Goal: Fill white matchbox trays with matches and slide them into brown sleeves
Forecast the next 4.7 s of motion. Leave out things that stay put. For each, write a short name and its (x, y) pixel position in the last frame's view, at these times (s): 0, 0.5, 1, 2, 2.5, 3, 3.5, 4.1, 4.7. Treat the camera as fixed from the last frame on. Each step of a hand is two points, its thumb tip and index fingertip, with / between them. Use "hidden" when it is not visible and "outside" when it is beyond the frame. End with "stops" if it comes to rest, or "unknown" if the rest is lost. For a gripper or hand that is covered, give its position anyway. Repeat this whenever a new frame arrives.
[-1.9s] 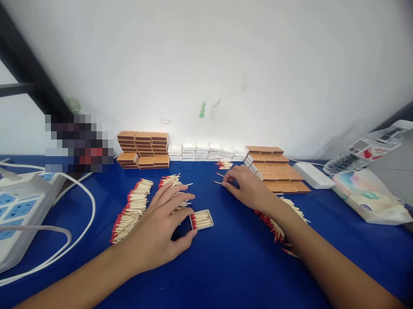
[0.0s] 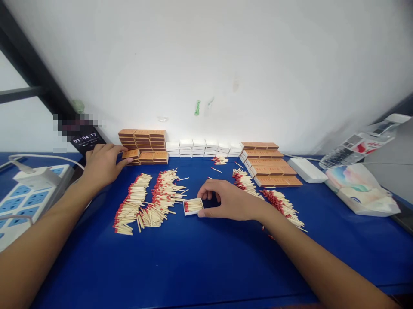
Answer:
white matchbox tray: (194, 206) (197, 176) (195, 180) hidden hidden hidden hidden hidden hidden
brown matchbox sleeve: (131, 154) (152, 160) (174, 179) (181, 188) (181, 189) (266, 138) (259, 157) (258, 159) (256, 159)
left hand: (132, 155)/(127, 152) (156, 167)/(147, 158) (176, 192)/(173, 174) (186, 207)/(180, 184) (188, 211)/(180, 186) (185, 203)/(181, 185) (180, 197)/(183, 189) (179, 198)/(184, 191) (180, 198)/(184, 194)
right hand: (199, 216)/(200, 202) (201, 186)/(205, 177) (197, 190)/(203, 181) (185, 201)/(184, 185) (184, 199)/(174, 186) (264, 136)/(268, 135) (256, 156)/(260, 162) (252, 163)/(261, 162) (249, 161)/(260, 159)

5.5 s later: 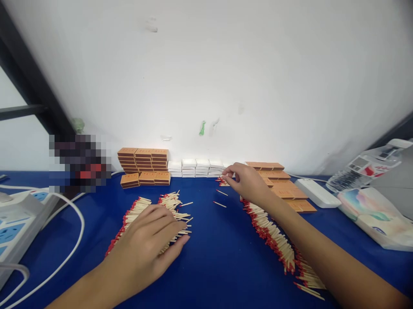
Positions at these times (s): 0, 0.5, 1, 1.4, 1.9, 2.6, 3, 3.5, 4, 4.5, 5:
white matchbox tray: (218, 164) (216, 161) (209, 229) (210, 229) (204, 243) (201, 241) (203, 243) (202, 243) (203, 244) stops
small bunch of red-tipped matches: (221, 198) (221, 198) (220, 199) (220, 199) (222, 193) (201, 244) (203, 253) stops
left hand: (184, 230)/(190, 231) (184, 230)/(188, 231) (187, 236)/(191, 219) (199, 252)/(207, 229) (201, 254)/(201, 252) (195, 246)/(193, 235) (196, 248)/(193, 239) stops
right hand: (225, 175)/(224, 178) (220, 163)/(218, 166) (210, 216)/(212, 220) (224, 200)/(226, 205) (225, 192)/(227, 197) (207, 240)/(210, 247) (229, 191)/(227, 190) (230, 188)/(228, 188) (234, 188)/(231, 192) (235, 188)/(232, 190) (234, 191)/(237, 194)

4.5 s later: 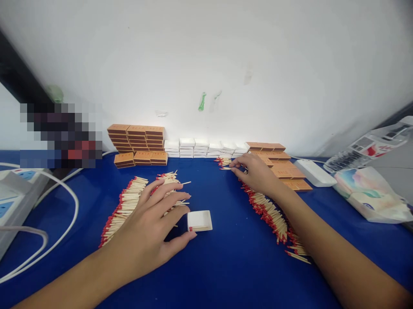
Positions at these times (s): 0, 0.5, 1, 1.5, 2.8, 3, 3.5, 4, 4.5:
white matchbox tray: (199, 221) (199, 222) (200, 222) (200, 221) (197, 211) (198, 213) (198, 213) (197, 214) (195, 211)
small bunch of red-tipped matches: (226, 168) (225, 172) (225, 172) (225, 172) (197, 217) stops
small bunch of red-tipped matches: hidden hidden hidden hidden hidden (225, 169) (226, 169) (226, 171) (216, 176)
left hand: (193, 226)/(191, 215) (192, 226)/(190, 215) (193, 226)/(191, 216) (192, 227)/(192, 215) (189, 216)/(188, 206) (190, 216)/(189, 207) (190, 219)/(188, 210) (191, 218)/(188, 210) (189, 214)/(186, 208)
right hand: (233, 168)/(230, 170) (232, 171)/(234, 174) (230, 170)/(233, 175) (228, 172)/(230, 176) (224, 173)/(222, 173) (230, 168)/(227, 168) (229, 168)/(227, 168) (229, 170)/(229, 173) (220, 175)/(220, 178)

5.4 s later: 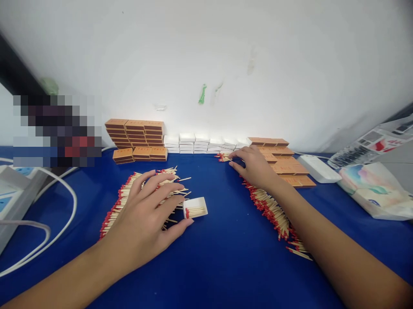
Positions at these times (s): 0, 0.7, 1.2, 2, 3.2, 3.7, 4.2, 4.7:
small bunch of red-tipped matches: hidden (226, 169) (224, 178) (205, 192) hidden hidden hidden hidden
right hand: (231, 161)/(230, 161) (229, 170)/(232, 172) (226, 178)/(228, 181) (211, 189)/(213, 194) (230, 168)/(233, 170) (231, 171)/(235, 175) (234, 169)/(234, 174) (231, 166)/(234, 171)

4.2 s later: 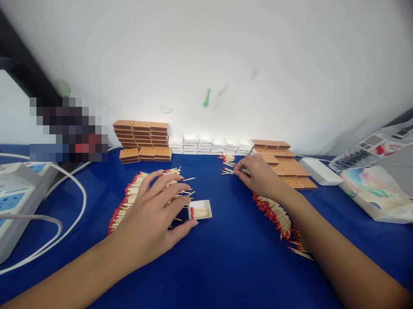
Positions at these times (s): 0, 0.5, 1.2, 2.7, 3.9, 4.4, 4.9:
small bunch of red-tipped matches: (228, 172) (226, 172) (199, 203) hidden hidden hidden hidden
right hand: (237, 170)/(236, 175) (234, 167)/(236, 172) (207, 192)/(207, 197) (207, 194)/(208, 198) (204, 204)/(205, 206) (200, 205)/(202, 207) (209, 194)/(211, 197)

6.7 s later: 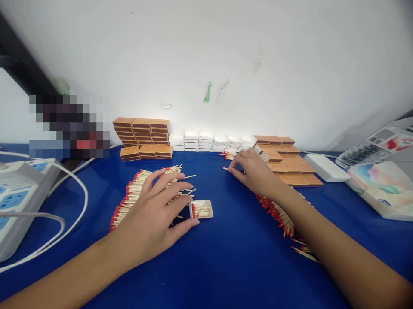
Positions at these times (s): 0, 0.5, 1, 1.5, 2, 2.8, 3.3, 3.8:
small bunch of red-tipped matches: (227, 169) (228, 172) (219, 179) (200, 203) hidden hidden hidden hidden
small bunch of red-tipped matches: hidden hidden hidden hidden (247, 169) (247, 170) (241, 169) (236, 171)
right hand: (230, 168)/(231, 171) (229, 173)/(229, 170) (223, 177)/(225, 181) (205, 197)/(204, 201) (251, 162)/(257, 172) (252, 170)/(249, 175) (249, 169)/(244, 175) (241, 167)/(229, 168)

